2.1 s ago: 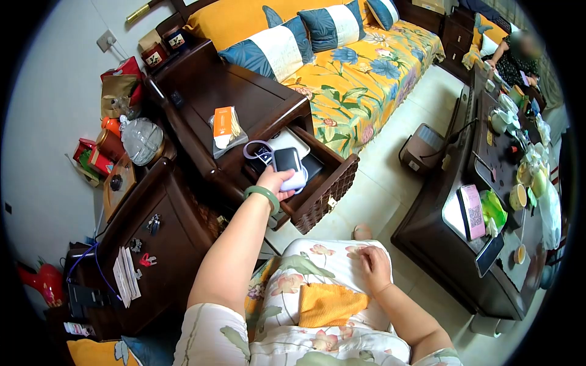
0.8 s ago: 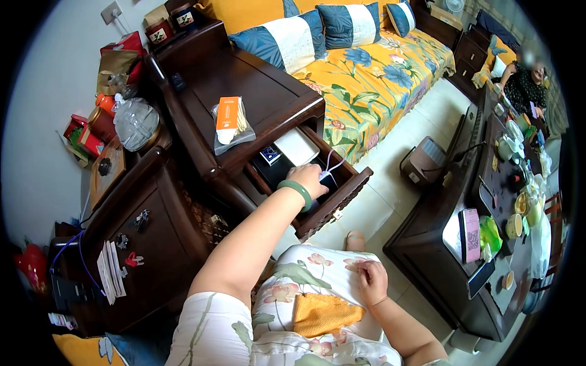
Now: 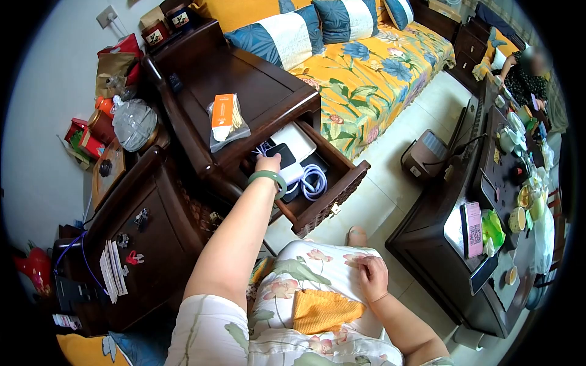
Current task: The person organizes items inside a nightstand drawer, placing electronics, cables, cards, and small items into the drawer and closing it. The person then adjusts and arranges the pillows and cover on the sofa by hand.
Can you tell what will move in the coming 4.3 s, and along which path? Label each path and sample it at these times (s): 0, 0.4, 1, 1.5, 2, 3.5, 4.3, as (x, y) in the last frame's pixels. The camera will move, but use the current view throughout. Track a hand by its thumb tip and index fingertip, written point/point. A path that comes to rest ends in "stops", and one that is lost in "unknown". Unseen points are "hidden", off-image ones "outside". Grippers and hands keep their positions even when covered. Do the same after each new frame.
lavender power bank: (287, 165) (288, 171) (281, 170) (282, 175) (283, 179) stops
bag of cotton swabs with orange label: (227, 120) (227, 120) (227, 120) (227, 120) (231, 115) (272, 151) (272, 155)
left hand: (277, 153)/(268, 152) (290, 168)/(279, 144) (290, 183)/(291, 168) (305, 178)/(313, 161) (235, 120)/(220, 104) (289, 173)/(275, 148) (275, 166)/(267, 152)

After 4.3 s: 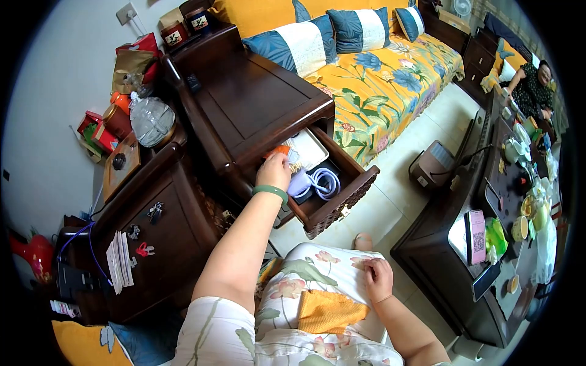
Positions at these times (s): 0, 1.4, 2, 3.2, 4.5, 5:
bunch of metal keys: (155, 211) (158, 208) (222, 202) hidden hidden hidden
left hand: (289, 168)/(283, 154) (159, 217)/(154, 206) (223, 211)/(228, 193) (141, 229)/(134, 211) (286, 168)/(293, 160) (277, 171)/(282, 168)

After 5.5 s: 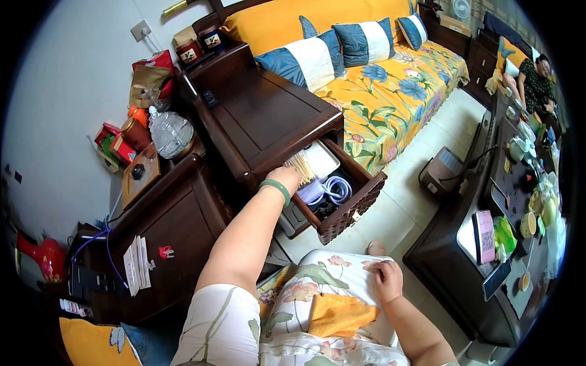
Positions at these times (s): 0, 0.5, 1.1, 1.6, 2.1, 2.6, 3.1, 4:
wooden drawer with lattice front: (353, 209) (353, 209) (353, 209) (353, 209) (353, 209) (354, 207) (352, 207) (324, 184)
left hand: (292, 179)/(294, 181) (317, 226)/(319, 222) (309, 239)/(311, 236) (301, 258)/(311, 242) (302, 259)/(311, 243) (298, 254)/(306, 239) (298, 256)/(307, 241) (300, 257)/(306, 245)
right hand: (377, 271)/(378, 269) (378, 270)/(377, 269) (376, 275)/(377, 272) (387, 263)/(383, 260) (418, 250)/(420, 241) (347, 208)/(374, 188) (347, 206)/(371, 191) (316, 177)/(342, 165)

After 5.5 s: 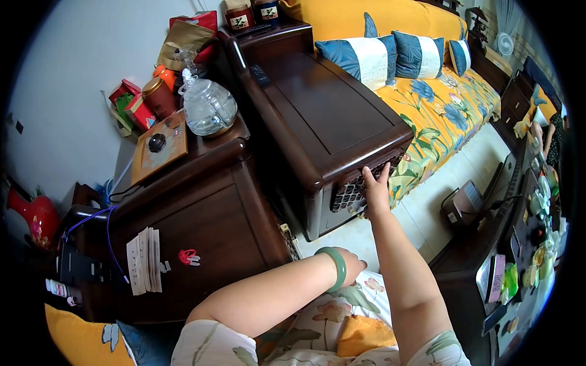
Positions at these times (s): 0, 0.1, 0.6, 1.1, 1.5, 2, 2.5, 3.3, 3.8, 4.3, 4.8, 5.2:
left hand: (350, 281)/(358, 268) (350, 282)/(357, 268) (349, 287)/(352, 273) (344, 287)/(344, 281) (350, 288)/(352, 279) (347, 283)/(344, 275) (360, 260)/(349, 254) (165, 283)/(148, 268) (241, 307)/(233, 293) (160, 267)/(137, 251) (151, 279)/(140, 255) (135, 275)/(132, 252)
right hand: (364, 169)/(386, 163) (365, 168)/(385, 164) (344, 262)/(344, 259) (363, 210)/(380, 191) (343, 203)/(365, 173) (338, 266)/(341, 251) (369, 300)/(366, 292) (399, 311)/(398, 310) stops

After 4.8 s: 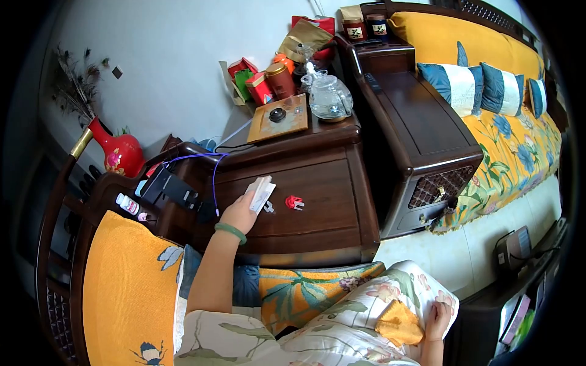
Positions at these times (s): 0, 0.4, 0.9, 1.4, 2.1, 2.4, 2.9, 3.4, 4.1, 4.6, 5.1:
left hand: (253, 212)/(250, 190) (243, 202)/(248, 185) (266, 218)/(263, 195) (268, 213)/(254, 192) (269, 203)/(258, 183) (302, 217)/(306, 198) (299, 207)/(299, 203) (327, 224)/(326, 221) (361, 303)/(370, 298) (344, 325)/(348, 329) (361, 317)/(360, 321)
right hand: (436, 308)/(435, 305) (435, 308)/(435, 306) (436, 308)/(435, 306) (436, 308)/(435, 306) (436, 308)/(436, 306) (436, 308)/(436, 306) (435, 309)/(436, 306) (436, 309)/(437, 306) (437, 309)/(438, 305) (430, 330)/(426, 332) (410, 353)/(407, 350)

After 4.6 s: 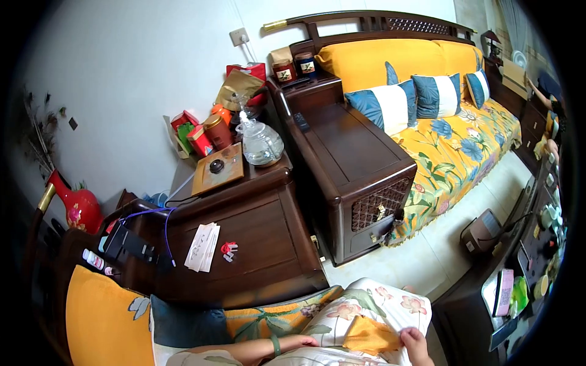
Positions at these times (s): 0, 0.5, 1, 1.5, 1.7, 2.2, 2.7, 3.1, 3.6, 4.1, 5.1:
left hand: (314, 347)/(319, 350) (327, 337)/(328, 341) (317, 292)/(321, 275) (323, 276)/(324, 255) (320, 274)/(324, 257) unknown
right hand: (404, 333)/(401, 335) (391, 358)/(388, 356) (403, 349)/(399, 347) (412, 331)/(408, 334) (412, 315)/(409, 315) unknown

